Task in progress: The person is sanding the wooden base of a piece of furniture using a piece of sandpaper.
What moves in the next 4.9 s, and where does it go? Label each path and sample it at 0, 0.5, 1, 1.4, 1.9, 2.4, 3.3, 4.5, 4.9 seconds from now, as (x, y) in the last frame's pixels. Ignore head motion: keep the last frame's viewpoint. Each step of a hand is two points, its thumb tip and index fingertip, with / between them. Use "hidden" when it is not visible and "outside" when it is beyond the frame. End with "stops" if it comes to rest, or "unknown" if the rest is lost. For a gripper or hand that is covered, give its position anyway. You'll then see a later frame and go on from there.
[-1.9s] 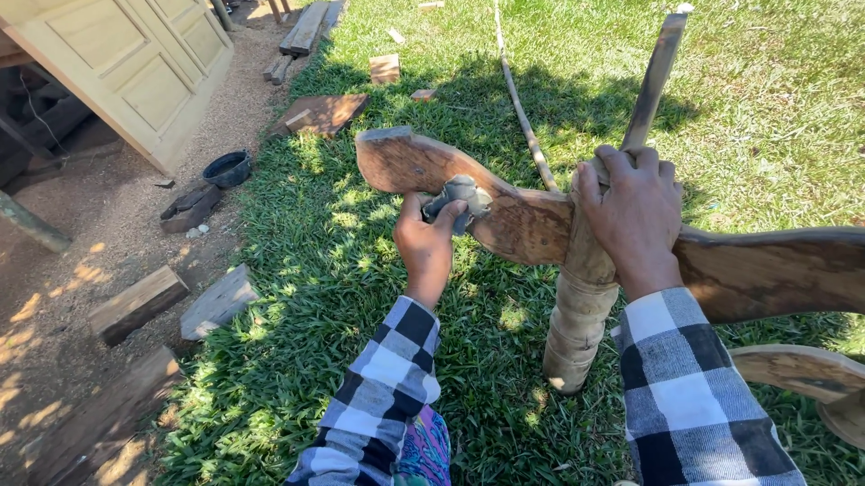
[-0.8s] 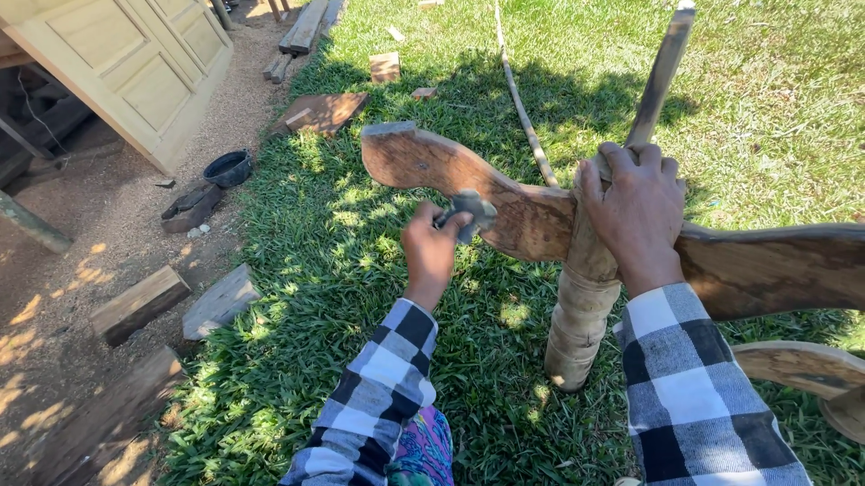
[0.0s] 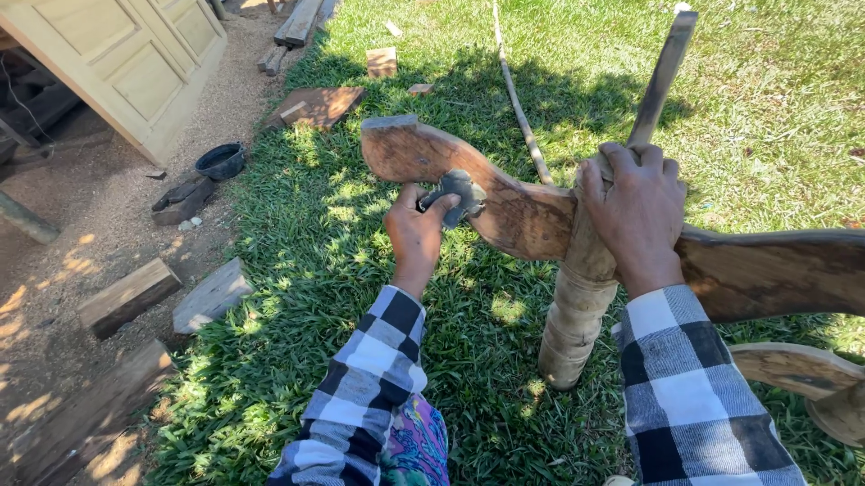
folded dark sandpaper: (457, 196) (455, 200) (474, 225) (489, 234) (488, 237) (476, 228) (421, 307) (409, 132) (393, 134)
three-legged wooden pedestal base: (593, 235) (590, 236) (589, 236) (589, 237) (592, 238) (592, 240) (586, 240) (571, 249) (557, 251)
left hand: (453, 197)/(437, 200) (455, 202)/(435, 209) (476, 224)/(455, 229) (489, 234)/(473, 236) (490, 235)/(477, 236) (475, 228)/(452, 233) (423, 310)/(419, 304) (405, 134)/(393, 121) (390, 137)/(381, 126)
right hand: (586, 168)/(606, 149) (581, 169)/(602, 152) (583, 171)/(606, 150) (585, 168)/(605, 152) (584, 170)/(606, 153) (583, 173)/(604, 155) (585, 165)/(601, 150) (750, 185)/(799, 135) outside

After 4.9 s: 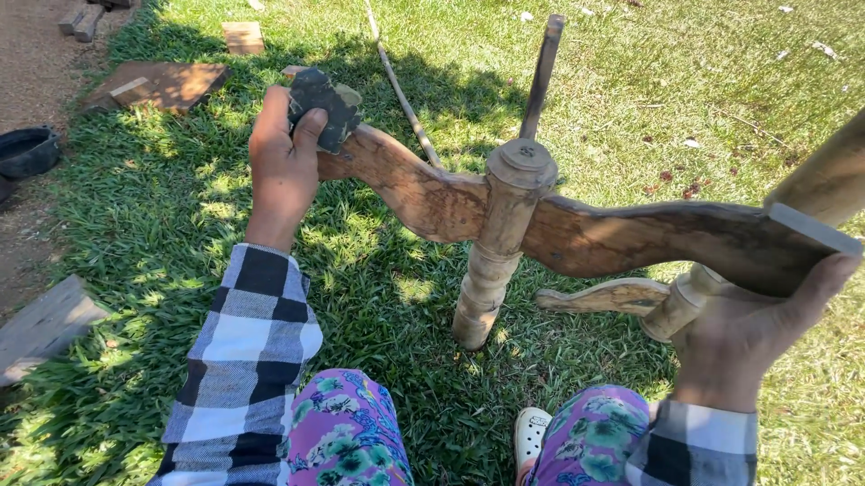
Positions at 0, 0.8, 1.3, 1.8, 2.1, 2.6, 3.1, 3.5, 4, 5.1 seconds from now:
folded dark sandpaper: (323, 108) (512, 210) (584, 237) (528, 211) (525, 216) (543, 216) (534, 215) (512, 227) (512, 239) (652, 257)
three-legged wooden pedestal base: (507, 216) (507, 207) (486, 206) (485, 201) (488, 202) (485, 203) (489, 209) (486, 208) (490, 208) (469, 206)
left hand: (320, 110)/(308, 99) (505, 220)/(502, 208) (582, 260)/(583, 224) (527, 235)/(526, 199) (529, 236)/(526, 202) (555, 235)/(546, 205) (543, 237)/(532, 205) (522, 245)/(518, 216) (517, 258)/(510, 225) (656, 285)/(648, 247)
right hand: (845, 275)/(825, 219) (695, 202)/(688, 179) (687, 215)/(674, 194) (717, 244)/(706, 194) (774, 254)/(799, 218) (732, 219)/(763, 202) (757, 230)/(788, 230) (761, 231)/(790, 221) (768, 227)/(771, 226) (734, 214)/(765, 208)

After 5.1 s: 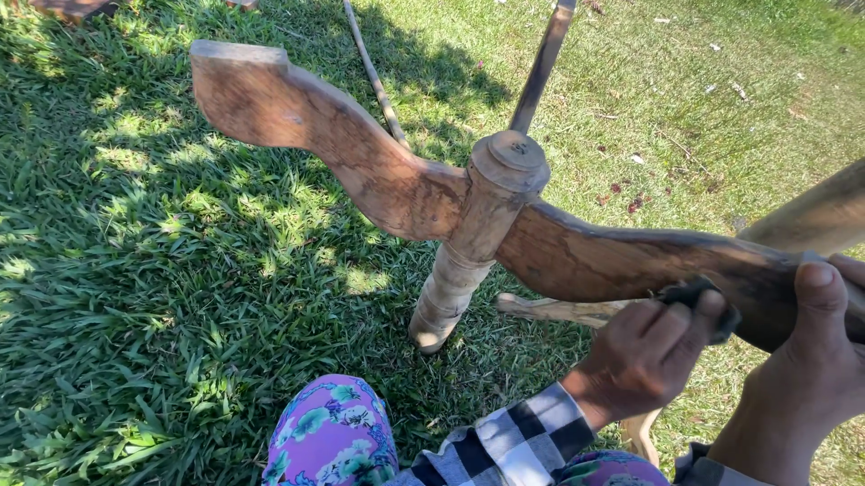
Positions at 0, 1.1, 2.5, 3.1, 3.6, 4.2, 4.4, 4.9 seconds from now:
folded dark sandpaper: (700, 305) (504, 208) (514, 243) (514, 241) (512, 237) (519, 217) (501, 262) (497, 262)
three-legged wooden pedestal base: (489, 213) (498, 215) (574, 222) (625, 232) (638, 240) (610, 240) (591, 241) (583, 240)
left hand: (692, 332)/(708, 297) (509, 228)/(510, 208) (515, 257)/(517, 247) (521, 255)/(517, 248) (513, 250)/(514, 243) (516, 235)/(523, 223) (493, 279)/(504, 270) (488, 282)/(502, 273)
right hand: (811, 277)/(830, 271) (819, 292)/(815, 294) (817, 280)/(851, 286) (845, 274)/outside (847, 280)/outside (831, 291)/(859, 296) (809, 307)/(841, 304) (814, 300)/(850, 298)

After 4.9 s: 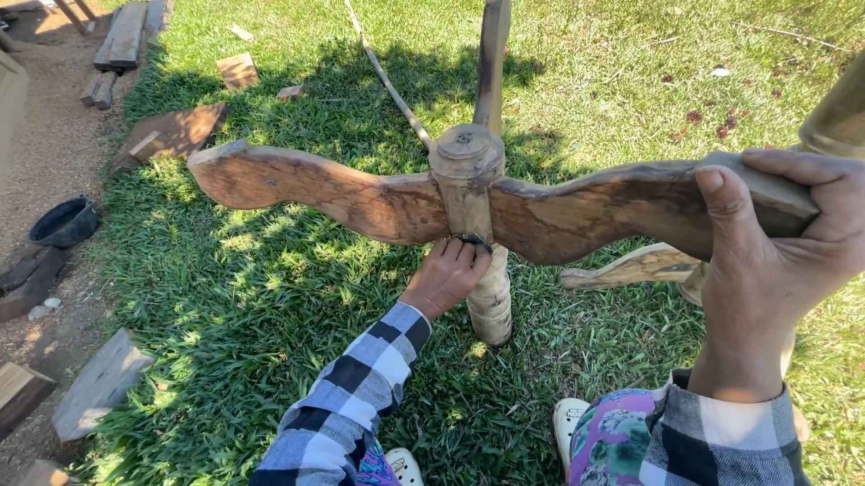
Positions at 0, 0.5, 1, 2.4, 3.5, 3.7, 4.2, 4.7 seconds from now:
folded dark sandpaper: (472, 243) (475, 232) (485, 219) (460, 238) (429, 206) (391, 176) (430, 154) (473, 153)
three-legged wooden pedestal base: (468, 208) (465, 207) (468, 204) (440, 203) (430, 215) (430, 212) (441, 201) (448, 204)
left hand: (470, 263)/(479, 251) (476, 249)/(478, 239) (486, 242)/(489, 232) (463, 256)/(461, 248) (438, 230)/(431, 220) (401, 199)/(390, 181) (416, 172)/(425, 156) (463, 172)/(466, 163)
right hand: (705, 194)/(752, 178) (699, 183)/(747, 176) (705, 190)/(747, 180) (691, 184)/(706, 175) (678, 182)/(681, 180) (683, 181)/(693, 172) (687, 190)/(720, 178) (668, 188)/(705, 182)

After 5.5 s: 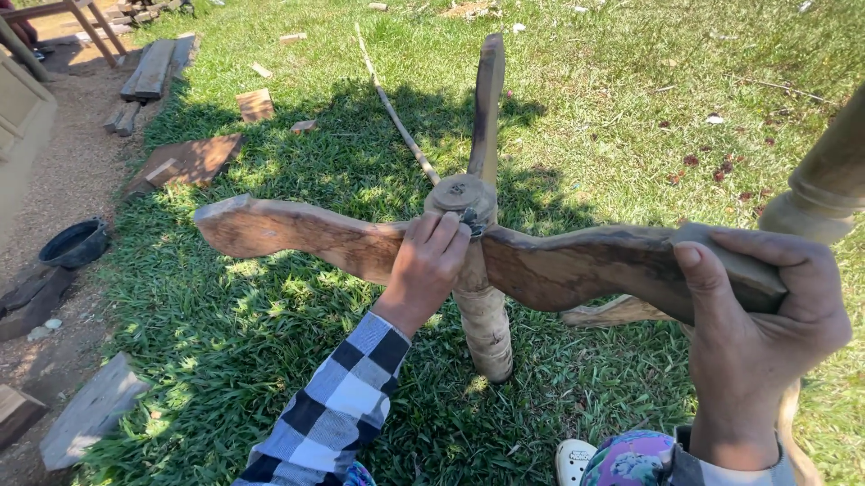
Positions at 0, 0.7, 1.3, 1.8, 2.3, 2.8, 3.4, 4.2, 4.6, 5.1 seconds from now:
folded dark sandpaper: (469, 220) (479, 219) (488, 218) (486, 213) (499, 212) (487, 210) (435, 208) (454, 217) (434, 209) (433, 208)
three-legged wooden pedestal base: (465, 252) (471, 254) (474, 258) (474, 253) (479, 252) (476, 254) (455, 252) (451, 256) stops
left hand: (460, 249)/(463, 228) (493, 213)/(497, 203) (477, 238)/(478, 220) (476, 234)/(476, 217) (485, 235)/(490, 220) (474, 233)/(480, 224) (422, 230)/(433, 214) (445, 237)/(453, 224) (426, 233)/(434, 220) (428, 240)/(433, 225)
right hand: (691, 256)/(725, 260) (681, 257)/(713, 259) (685, 251)/(719, 251) (688, 247)/(723, 251) (702, 249)/(738, 256) (716, 258)/(752, 260) (698, 250)/(729, 257) (709, 255)/(710, 239) stops

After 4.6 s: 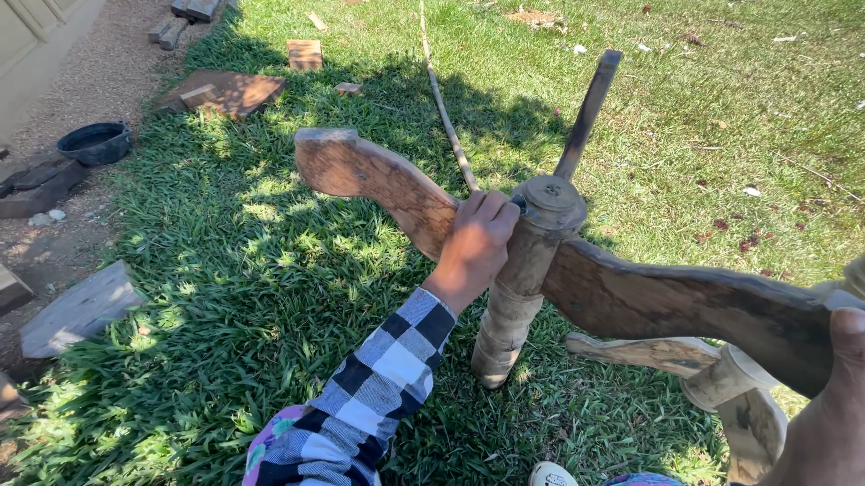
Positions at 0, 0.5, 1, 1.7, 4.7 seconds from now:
folded dark sandpaper: (516, 205) (515, 204) (507, 205) (559, 240) (610, 317)
three-legged wooden pedestal base: (531, 252) (526, 256) (529, 253) (525, 253) (496, 254)
left hand: (501, 228)/(514, 217) (500, 235)/(511, 221) (495, 228)/(504, 215) (544, 256)/(549, 239) (601, 330)/(600, 311)
right hand: (835, 320)/(826, 304) (834, 319)/(827, 302) (824, 325)/(828, 309) (817, 319)/(844, 309) (820, 341)/(814, 336)

